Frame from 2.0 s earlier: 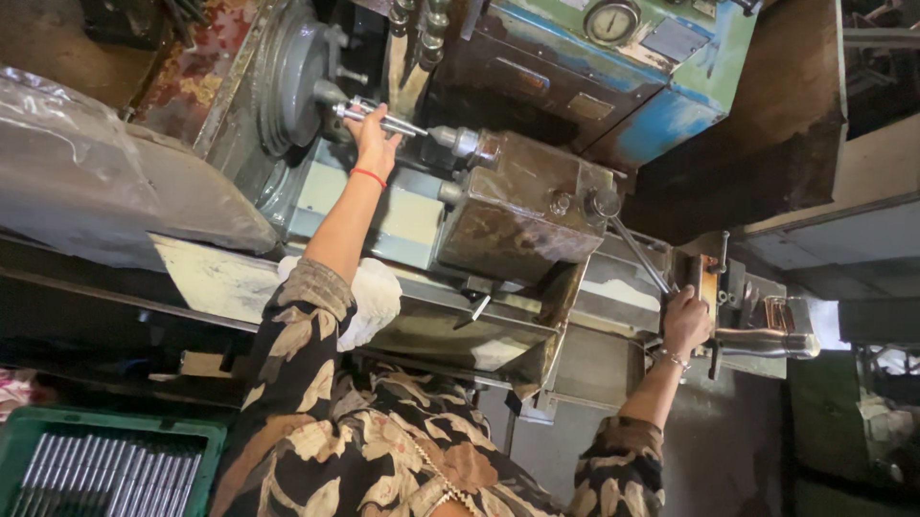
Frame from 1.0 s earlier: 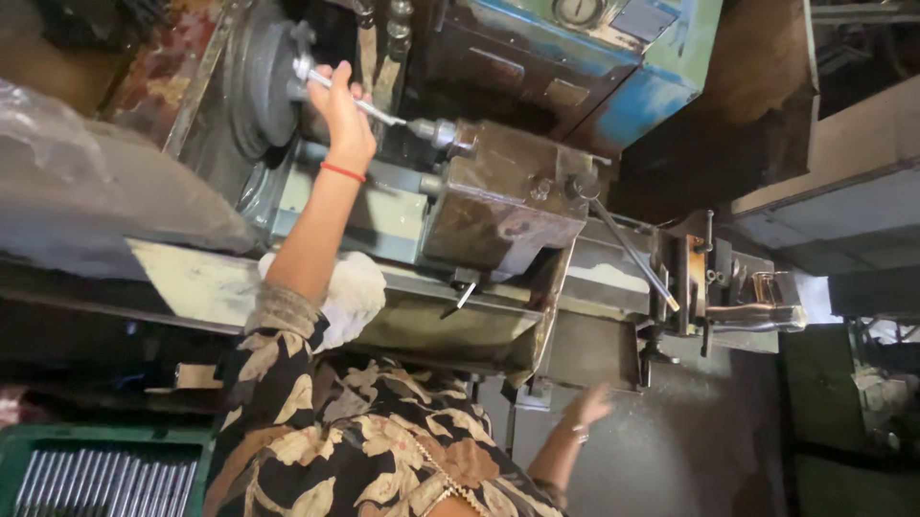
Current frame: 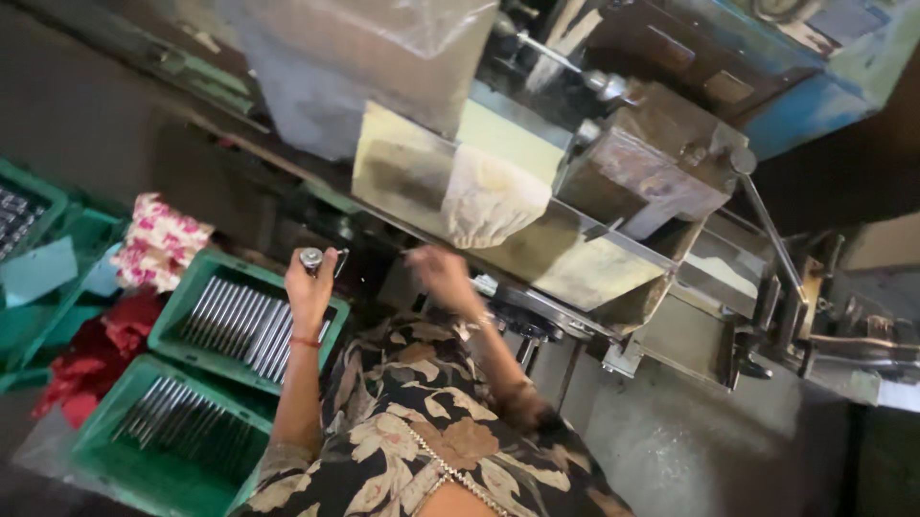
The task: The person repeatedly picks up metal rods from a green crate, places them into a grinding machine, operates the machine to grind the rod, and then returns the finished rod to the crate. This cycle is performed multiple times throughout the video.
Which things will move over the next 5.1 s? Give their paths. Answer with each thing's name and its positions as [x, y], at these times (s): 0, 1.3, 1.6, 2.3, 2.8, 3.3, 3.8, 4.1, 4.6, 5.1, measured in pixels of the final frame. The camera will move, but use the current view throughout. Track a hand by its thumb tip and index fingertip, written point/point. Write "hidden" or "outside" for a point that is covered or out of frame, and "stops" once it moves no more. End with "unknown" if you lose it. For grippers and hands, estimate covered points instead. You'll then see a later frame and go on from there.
shiny steel rod: [310, 266] [143, 354] [226, 351] hidden hidden hidden hidden hidden hidden hidden
shiny steel rod: hidden hidden hidden hidden hidden hidden hidden [172, 422] [366, 323] [425, 404]
metal ring clamp with pin: [312, 257] [131, 353] [144, 303] [352, 345] [348, 348] [366, 351] [377, 351] [384, 348] [392, 320] [432, 397]
left hand: [334, 247]/[321, 255] [147, 327]/[163, 337] [234, 341]/[229, 332] [240, 338]/[247, 318] [205, 412]/[227, 416] [215, 407]/[236, 414] [238, 402]/[240, 410] [227, 409]/[209, 408] [372, 332]/[372, 310] [438, 419]/[439, 391]
right hand: [422, 262]/[422, 261] [137, 345]/[138, 325] [191, 304]/[191, 289] [373, 355]/[375, 345] [373, 361]/[374, 352] [390, 367]/[391, 356] [400, 367]/[400, 358] [405, 362]/[406, 352] [423, 348]/[419, 337] [472, 392]/[453, 396]

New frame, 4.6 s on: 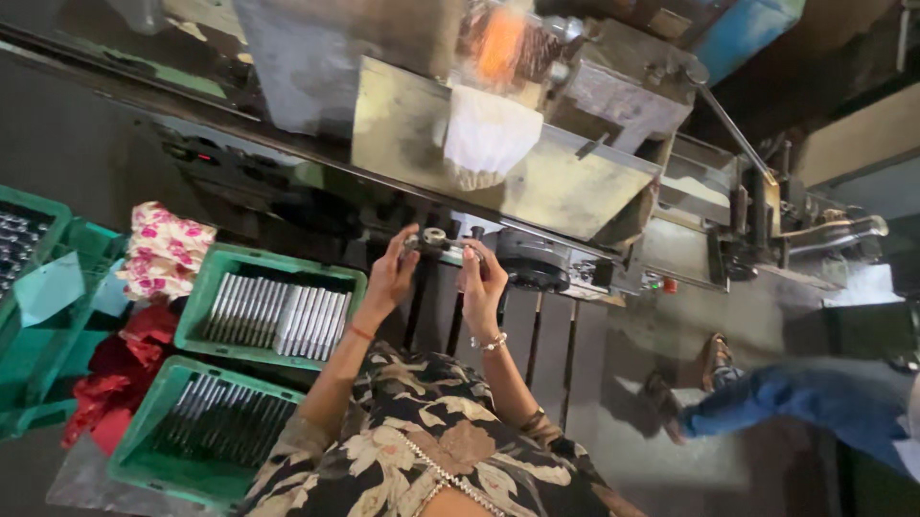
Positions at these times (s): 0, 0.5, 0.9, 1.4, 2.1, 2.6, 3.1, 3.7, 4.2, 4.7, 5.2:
shiny steel rod: [410, 246] [473, 300] [489, 309] [508, 344] [486, 284] [466, 248] [506, 179] [526, 35] [518, 41] [520, 40] [524, 36]
metal ring clamp with pin: [434, 236] [480, 299] [497, 311] [515, 345] [496, 282] [474, 239] [536, 128] outside stops
left hand: [417, 252]/[411, 233] [494, 315]/[490, 290] [529, 328]/[517, 325] [555, 363]/[541, 359] [514, 292]/[508, 295] [495, 242]/[489, 246] [558, 121]/[555, 124] outside outside outside outside
right hand: [467, 255]/[461, 248] [516, 292]/[500, 299] [542, 336]/[541, 341] [548, 374]/[560, 364] [527, 337]/[538, 344] [506, 273]/[502, 286] [594, 163]/[607, 171] [783, 115]/[780, 134] [784, 120]/[773, 135] stops

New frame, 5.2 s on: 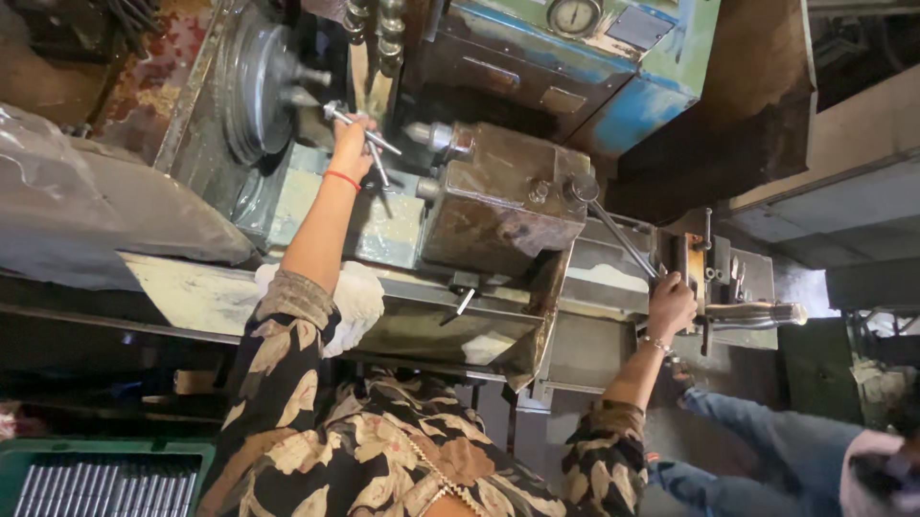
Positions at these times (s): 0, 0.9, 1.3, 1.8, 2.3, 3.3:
shiny steel rod: [365, 132] [356, 131] [350, 128] [349, 125] [341, 122] [90, 442]
shiny steel rod: [375, 157] [369, 127] [364, 124] stops
metal ring clamp with pin: [361, 126] [335, 113] [328, 110] [327, 109] [320, 112] [305, 121]
metal ring clamp with pin: [332, 111] [318, 118] [311, 119] [309, 118] [292, 83] [121, 388]
long metal tailstock lever: [625, 241] [625, 242] [626, 248] [623, 246] [632, 258] [632, 258]
left hand: [373, 101]/[360, 97] [362, 103]/[338, 95] [355, 100]/[324, 94] [350, 98]/[322, 92] [331, 88]/[324, 108] [160, 378]/[130, 380]
right hand: [676, 265]/[670, 279] [680, 262]/[675, 273] [676, 266]/[673, 279] [666, 278]/[662, 287] [566, 396]/[548, 396] [550, 396]/[542, 395]

